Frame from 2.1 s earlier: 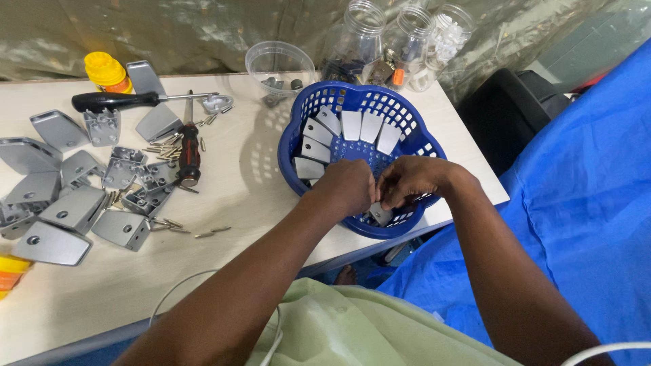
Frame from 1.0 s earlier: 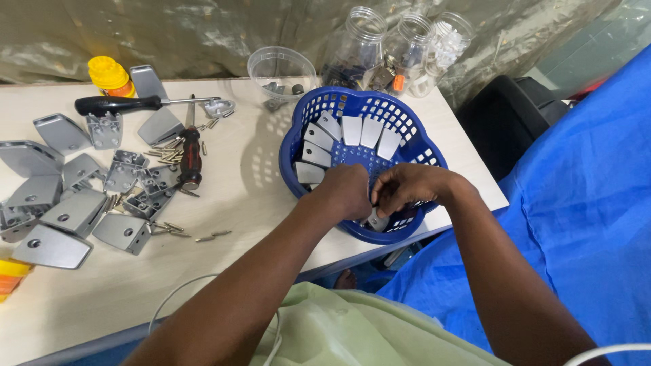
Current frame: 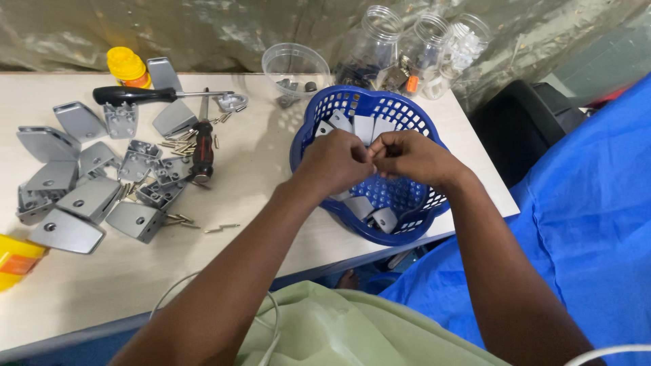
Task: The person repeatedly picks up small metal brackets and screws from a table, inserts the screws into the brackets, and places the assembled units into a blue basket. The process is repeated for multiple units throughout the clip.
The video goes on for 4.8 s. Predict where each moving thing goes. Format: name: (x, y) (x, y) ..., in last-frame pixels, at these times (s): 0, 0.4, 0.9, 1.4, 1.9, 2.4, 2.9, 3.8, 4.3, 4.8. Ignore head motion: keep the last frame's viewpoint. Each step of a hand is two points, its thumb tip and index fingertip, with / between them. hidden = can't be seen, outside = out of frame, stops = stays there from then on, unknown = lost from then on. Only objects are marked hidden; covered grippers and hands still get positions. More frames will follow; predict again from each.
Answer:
grey metal bracket: (173, 170) (157, 171) (138, 172) (152, 133) (238, 123) (304, 131) (344, 139) (396, 175) (403, 170) (408, 165)
left hand: (371, 173)/(363, 166) (190, 150)/(185, 143) (149, 192)/(130, 168) (146, 155)/(131, 151) (214, 136)/(233, 144) (289, 139)/(297, 137) (350, 138)/(346, 134) (397, 179)/(396, 168) (414, 180)/(397, 164) (419, 173)/(405, 160)
right hand: (374, 165)/(368, 161) (256, 141)/(257, 132) (150, 190)/(145, 173) (158, 141)/(168, 103) (219, 120)/(225, 105) (291, 124)/(300, 117) (357, 150)/(352, 130) (426, 142)/(417, 126) (437, 129)/(429, 118) (435, 127)/(428, 117)

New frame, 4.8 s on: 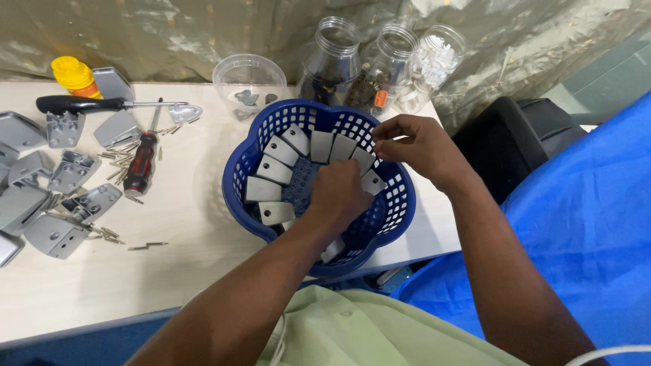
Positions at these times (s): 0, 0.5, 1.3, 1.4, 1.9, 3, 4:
left hand: (368, 195)/(354, 181) (367, 197)/(352, 182) (368, 200)/(353, 184) (369, 201)/(352, 182) (336, 156)/(325, 152) (93, 151)/(64, 129) (76, 149)/(53, 135)
right hand: (380, 147)/(376, 136) (382, 150)/(376, 139) (380, 150)/(375, 139) (378, 149)/(374, 139) (340, 150)/(334, 141) (99, 170)/(101, 160) (101, 179)/(106, 170)

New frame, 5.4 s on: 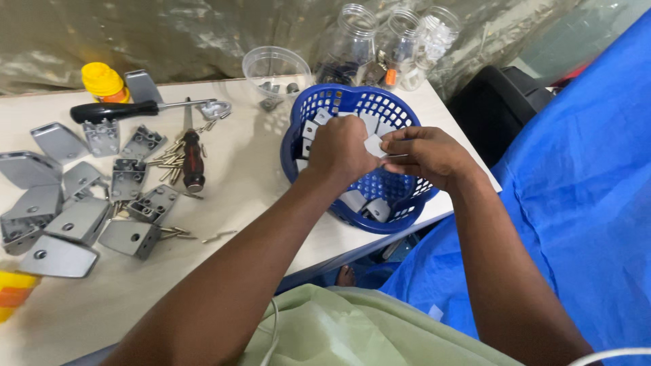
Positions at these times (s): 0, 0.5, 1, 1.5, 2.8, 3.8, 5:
grey metal bracket: (375, 145) (407, 177) (409, 177) (411, 179) (409, 173) (402, 180) (402, 180)
grey metal bracket: (154, 203) (154, 203) (154, 203) (154, 203) (154, 203) hidden (146, 176)
left hand: (380, 163)/(359, 142) (407, 192)/(394, 174) (411, 194)/(397, 174) (398, 181)/(397, 173) (398, 182)/(395, 171) (188, 168)/(175, 161) (123, 159)/(125, 171)
right hand: (388, 148)/(384, 145) (433, 136)/(430, 136) (434, 129)/(432, 129) (430, 128)/(428, 129) (424, 131)/(421, 131) (240, 163)/(236, 162) (156, 184)/(144, 165)

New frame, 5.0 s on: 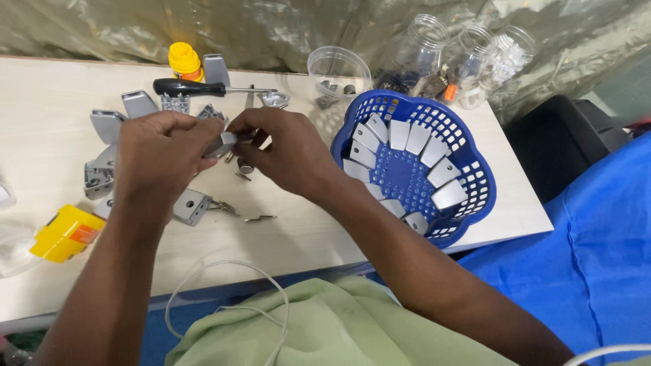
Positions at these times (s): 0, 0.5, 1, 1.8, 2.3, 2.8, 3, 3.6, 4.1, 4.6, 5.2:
grey metal bracket: (221, 144) (355, 138) (420, 147) (443, 178) (440, 202) (440, 203) (441, 203) (441, 203) (435, 206) stops
left hand: (216, 124)/(213, 135) (349, 133)/(343, 121) (429, 148)/(426, 130) (445, 196)/(448, 168) (430, 209)/(449, 191) (429, 211)/(448, 194) (430, 208)/(449, 195) (429, 204)/(449, 196) (433, 195)/(446, 183) (410, 141)/(408, 121) (198, 230)/(201, 184)
right hand: (239, 151)/(231, 132) (377, 138)/(366, 130) (443, 151)/(433, 137) (456, 173)/(454, 180) (481, 162)/(476, 162) (485, 159)/(479, 160) (486, 160)/(480, 159) (475, 160)/(469, 162) (473, 157)/(467, 159) (436, 159)/(430, 159) (272, 191)/(267, 183)

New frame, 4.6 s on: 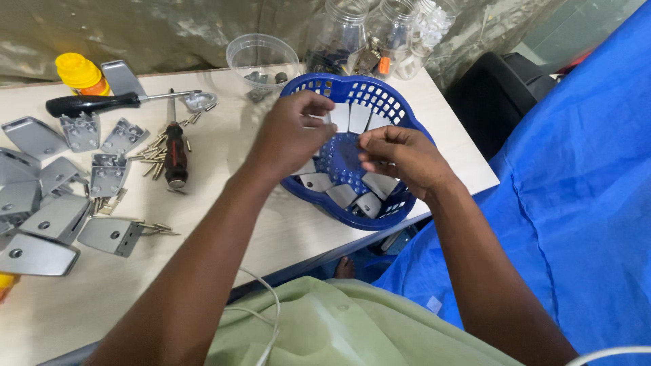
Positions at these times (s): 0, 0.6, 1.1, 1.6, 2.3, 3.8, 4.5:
grey metal bracket: (111, 235) (113, 239) (91, 231) (129, 202) (258, 160) (347, 162) (333, 160)
left hand: (335, 129)/(330, 108) (120, 266)/(114, 216) (110, 246)/(78, 222) (150, 220)/(109, 196) (253, 163)/(244, 158) (293, 158)/(296, 158) (289, 159)/(292, 158)
right hand: (367, 144)/(362, 144) (186, 212)/(183, 203) (112, 245)/(105, 213) (141, 199)/(133, 186) (267, 161)/(260, 145) (358, 181)/(349, 157) (343, 177)/(328, 153)

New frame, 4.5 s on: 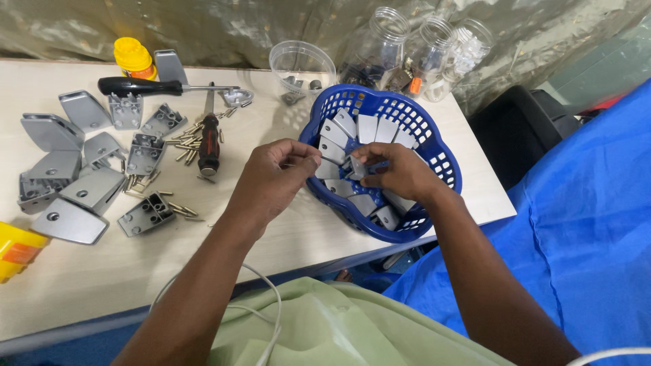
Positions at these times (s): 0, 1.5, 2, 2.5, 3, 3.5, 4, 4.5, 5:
grey metal bracket: (145, 215) (125, 212) (168, 164) (290, 119) (360, 147) (357, 150) (357, 150) (355, 153) (352, 156)
left hand: (318, 161)/(320, 160) (150, 226)/(131, 198) (169, 166)/(170, 147) (245, 151)/(243, 128) (251, 150)/(254, 140) (251, 153)/(254, 142) (230, 155)/(232, 144) (116, 184)/(98, 162) (118, 199)/(75, 178)
right hand: (363, 185)/(351, 160) (166, 223)/(154, 208) (191, 190)/(182, 141) (302, 148)/(304, 113) (366, 164)/(367, 141) (363, 167)/(363, 142) (365, 163)/(366, 139) (282, 140)/(277, 126) (235, 170)/(230, 162)

